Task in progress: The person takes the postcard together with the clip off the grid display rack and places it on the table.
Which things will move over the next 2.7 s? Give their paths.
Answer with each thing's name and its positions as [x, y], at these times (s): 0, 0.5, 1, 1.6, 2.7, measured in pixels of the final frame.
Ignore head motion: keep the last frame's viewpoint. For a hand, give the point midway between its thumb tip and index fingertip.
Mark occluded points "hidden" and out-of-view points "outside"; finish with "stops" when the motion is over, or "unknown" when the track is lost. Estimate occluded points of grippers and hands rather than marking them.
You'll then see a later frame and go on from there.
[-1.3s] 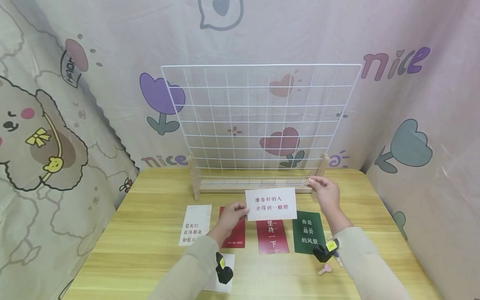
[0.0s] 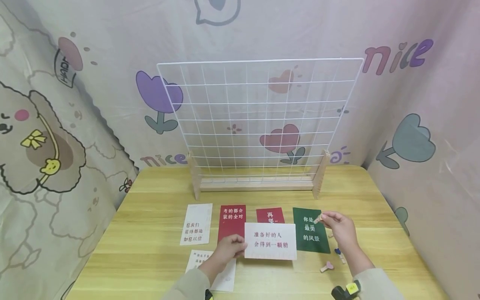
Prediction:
white postcard with two lines of red text: [270, 241] [270, 252] [272, 260] [272, 268] [274, 279]
small wooden clip: [318, 219] [325, 234] [334, 253] [339, 268] [343, 276]
left hand: [242, 247] [242, 258] [244, 266] [246, 275] [245, 288]
right hand: [320, 216] [327, 231] [335, 250] [338, 264] [340, 273]

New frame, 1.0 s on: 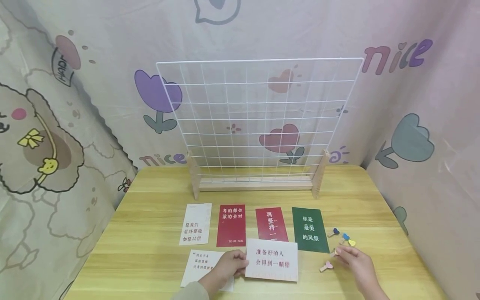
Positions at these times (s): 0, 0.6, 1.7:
white postcard with two lines of red text: [271, 260] [272, 268] [274, 279]
small wooden clip: [334, 253] [338, 267] [342, 275]
left hand: [244, 266] [245, 275] [244, 288]
right hand: [335, 250] [338, 264] [339, 273]

